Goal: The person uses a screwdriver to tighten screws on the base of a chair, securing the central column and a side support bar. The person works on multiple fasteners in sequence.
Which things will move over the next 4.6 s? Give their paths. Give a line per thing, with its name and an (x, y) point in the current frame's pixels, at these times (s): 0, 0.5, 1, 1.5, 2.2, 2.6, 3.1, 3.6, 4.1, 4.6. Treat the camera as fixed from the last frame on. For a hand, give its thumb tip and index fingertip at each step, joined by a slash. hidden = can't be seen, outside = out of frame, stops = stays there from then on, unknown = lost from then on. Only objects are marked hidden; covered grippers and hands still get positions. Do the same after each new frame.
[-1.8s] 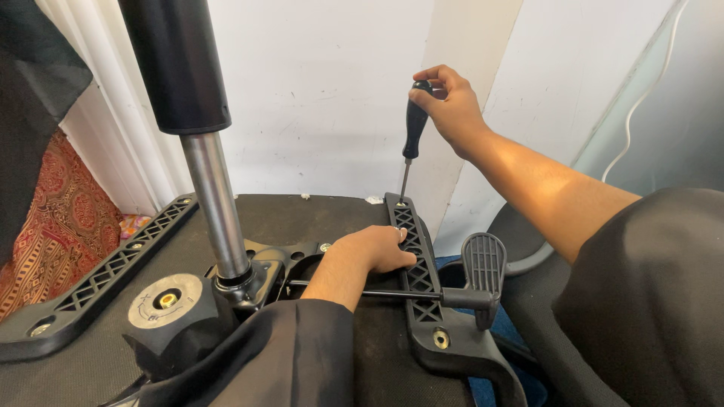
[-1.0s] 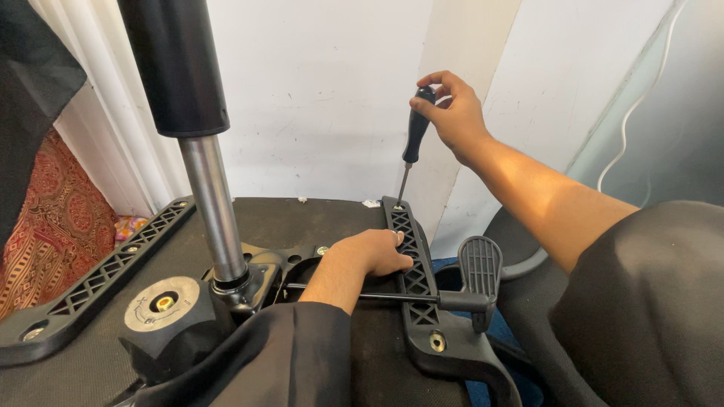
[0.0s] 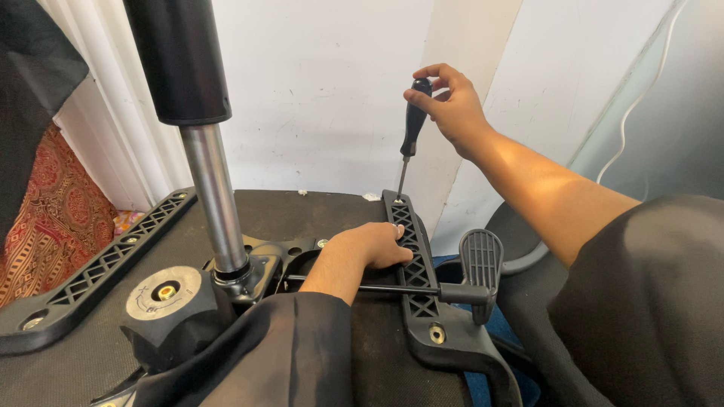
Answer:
right hand: (410, 96)/(415, 81) (414, 94)/(413, 82) (421, 89)/(413, 80) (420, 83)/(408, 75) (405, 90)/(404, 80) (416, 88)/(407, 77) (413, 91)/(406, 74) (408, 90)/(407, 75) (405, 94)/(411, 85) (411, 92)/(411, 80)

